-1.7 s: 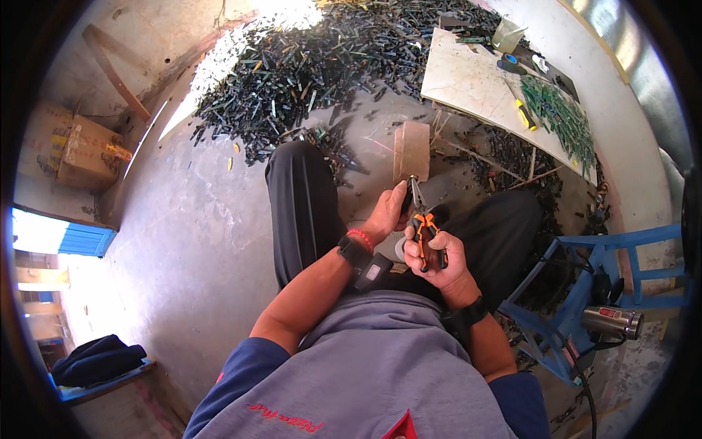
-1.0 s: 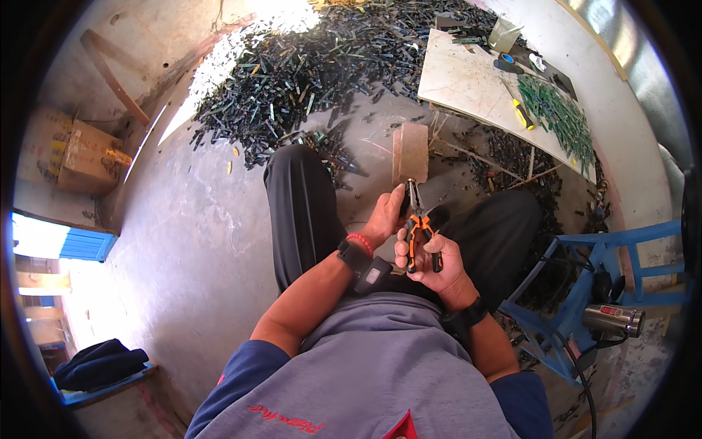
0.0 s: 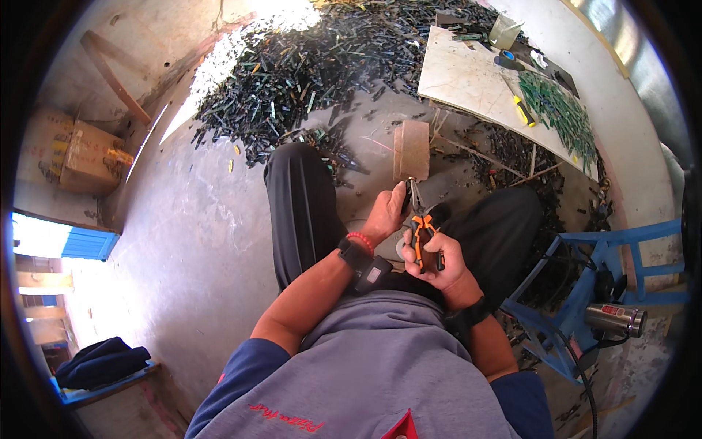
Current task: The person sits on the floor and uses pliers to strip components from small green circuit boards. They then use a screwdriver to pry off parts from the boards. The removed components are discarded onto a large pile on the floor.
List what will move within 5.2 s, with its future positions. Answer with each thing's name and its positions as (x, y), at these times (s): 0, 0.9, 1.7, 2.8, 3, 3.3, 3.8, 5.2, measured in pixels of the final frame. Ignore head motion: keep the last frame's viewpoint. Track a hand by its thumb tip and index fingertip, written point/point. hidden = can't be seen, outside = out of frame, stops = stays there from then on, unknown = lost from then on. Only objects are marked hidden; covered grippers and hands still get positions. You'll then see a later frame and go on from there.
left hand: (402, 182)/(401, 213) (408, 197)/(401, 201) (399, 187)/(396, 216) (405, 185)/(401, 212) (402, 182)/(401, 216) (403, 184)/(399, 216) stops
right hand: (428, 246)/(409, 240) (427, 241)/(433, 227) (427, 241)/(435, 231) (424, 248)/(410, 241) (427, 247)/(410, 240) (435, 245)/(414, 240) (440, 240)/(420, 241) (443, 245)/(427, 244)

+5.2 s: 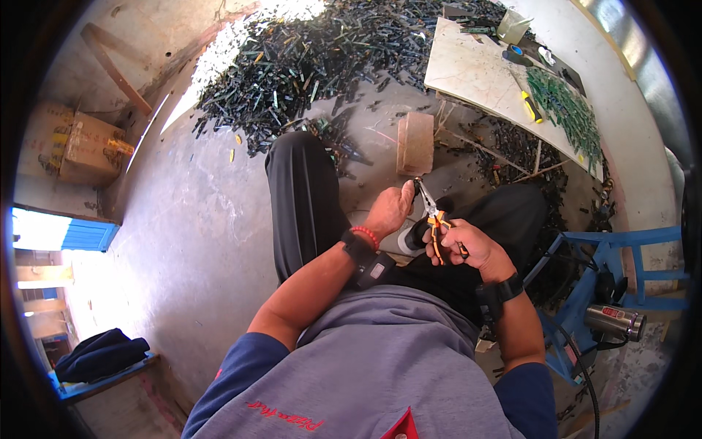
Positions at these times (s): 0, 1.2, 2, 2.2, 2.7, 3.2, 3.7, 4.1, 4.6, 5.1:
left hand: (410, 180)/(403, 213) (405, 189)/(400, 210) (402, 175)/(404, 205) (403, 175)/(403, 206) (405, 176)/(406, 207) (406, 177)/(404, 207) (408, 182)/(403, 205) (409, 195)/(403, 198) (410, 181)/(403, 207) (408, 179)/(404, 210)
right hand: (447, 240)/(430, 238) (432, 240)/(431, 241) (435, 241)/(419, 239) (436, 241)/(419, 239) (437, 238)/(420, 237) (441, 236)/(426, 238) (436, 231)/(427, 235) (439, 240)/(423, 240) stops

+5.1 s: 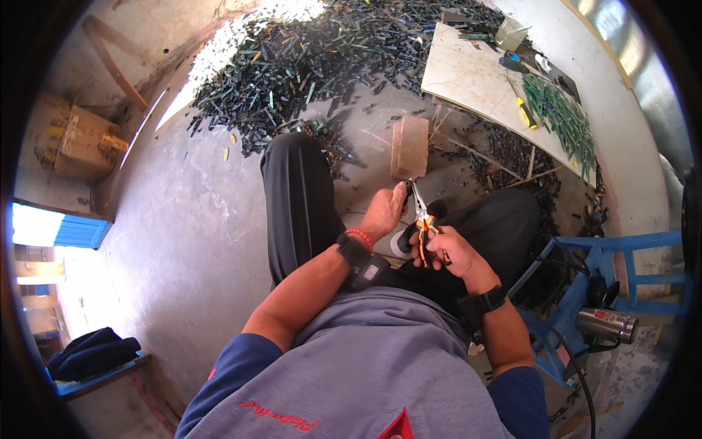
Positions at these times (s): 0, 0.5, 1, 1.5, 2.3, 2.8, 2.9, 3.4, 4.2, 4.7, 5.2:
orange and black needle-nose pliers: (426, 223) (427, 221) (427, 220) (436, 207) (449, 200) (484, 127) (490, 112) (498, 90) stops
narrow green circuit board with black casing: (407, 195) (406, 195) (407, 194) (400, 197) (397, 187) (391, 187) (391, 188) (391, 192) (414, 195) (414, 195) (423, 192)
left hand: (403, 182)/(398, 212) (402, 182)/(398, 214) (403, 182)/(399, 213) (396, 183)/(395, 211) (393, 175)/(394, 199) (388, 174)/(390, 201) unknown
right hand: (431, 245)/(416, 244) (434, 242)/(417, 242) (433, 240)/(422, 239) (444, 221)/(449, 213) (447, 215)/(444, 217) (473, 150)/(483, 141) (479, 131)/(494, 123) (489, 97)/(505, 99) (427, 179)/(426, 181) (427, 181)/(431, 176) (434, 173)/(430, 170)

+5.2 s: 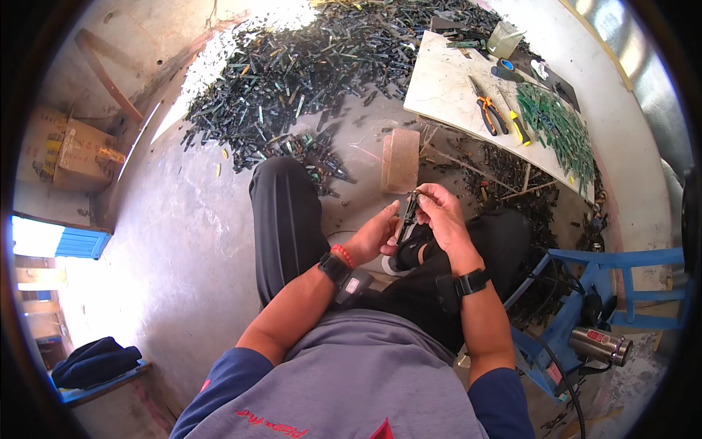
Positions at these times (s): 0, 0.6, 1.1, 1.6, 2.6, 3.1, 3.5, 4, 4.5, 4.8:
left hand: (395, 202)/(403, 231) (398, 204)/(394, 233) (388, 198)/(382, 225) (395, 202)/(390, 226) (394, 201)/(389, 228) (396, 203)/(390, 229) (396, 203)/(391, 228) (393, 200)/(386, 226) stops
right hand: (419, 197)/(415, 193) (400, 207)/(393, 210) (413, 225)/(408, 218) (425, 204)/(421, 205) (428, 200)/(422, 195) (430, 197)/(423, 196) (429, 201)/(423, 198) (430, 199)/(424, 195) stops

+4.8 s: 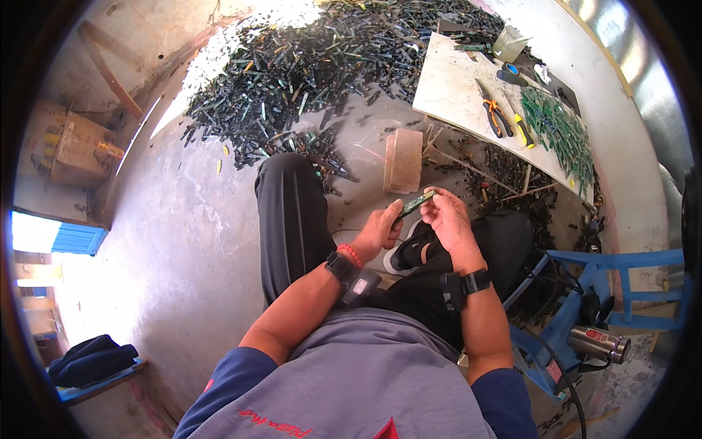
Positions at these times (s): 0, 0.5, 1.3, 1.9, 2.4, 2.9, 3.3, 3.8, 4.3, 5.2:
narrow green circuit board with black casing: (414, 204) (409, 206) (408, 202) (406, 201) (403, 200) (400, 200) (400, 199) (403, 200) stops
right hand: (435, 195)/(427, 192) (433, 196)/(426, 193) (429, 190)/(421, 187) (430, 188)/(420, 183) (425, 185)/(416, 182) (419, 188)/(412, 190) (421, 183)/(416, 184) (427, 189)/(419, 186) (423, 191)/(418, 192) (426, 196)/(421, 190)

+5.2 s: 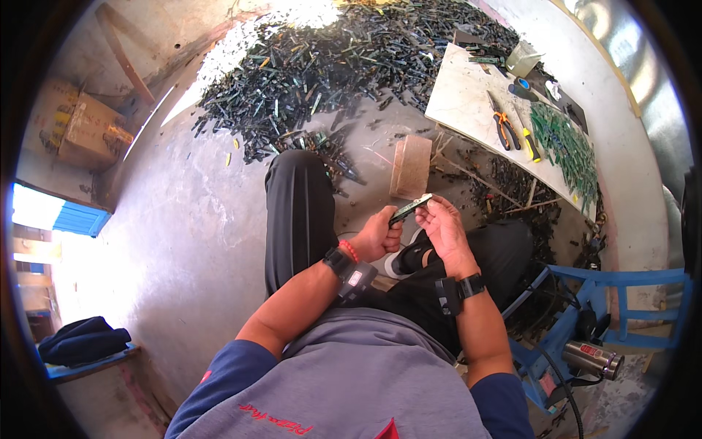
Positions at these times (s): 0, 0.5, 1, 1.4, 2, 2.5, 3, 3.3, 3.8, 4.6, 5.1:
narrow green circuit board with black casing: (410, 209) (415, 211) (419, 219) (408, 229) (402, 241) (410, 219) (413, 212) (415, 212) (418, 212) stops
left hand: (396, 206)/(389, 226) (399, 203)/(392, 226) (402, 204)/(396, 219) (402, 200)/(395, 217) (406, 201)/(397, 229) (402, 199)/(404, 234) (404, 205)/(401, 229) stops
right hand: (432, 202)/(428, 196) (439, 207)/(432, 199) (445, 220)/(436, 216) (420, 239)/(416, 226) (407, 233)/(407, 241) (415, 220)/(411, 223) (414, 216)/(413, 216) (423, 208)/(419, 209) (430, 205)/(427, 204) (436, 206)/(429, 204) (438, 203)/(433, 202)

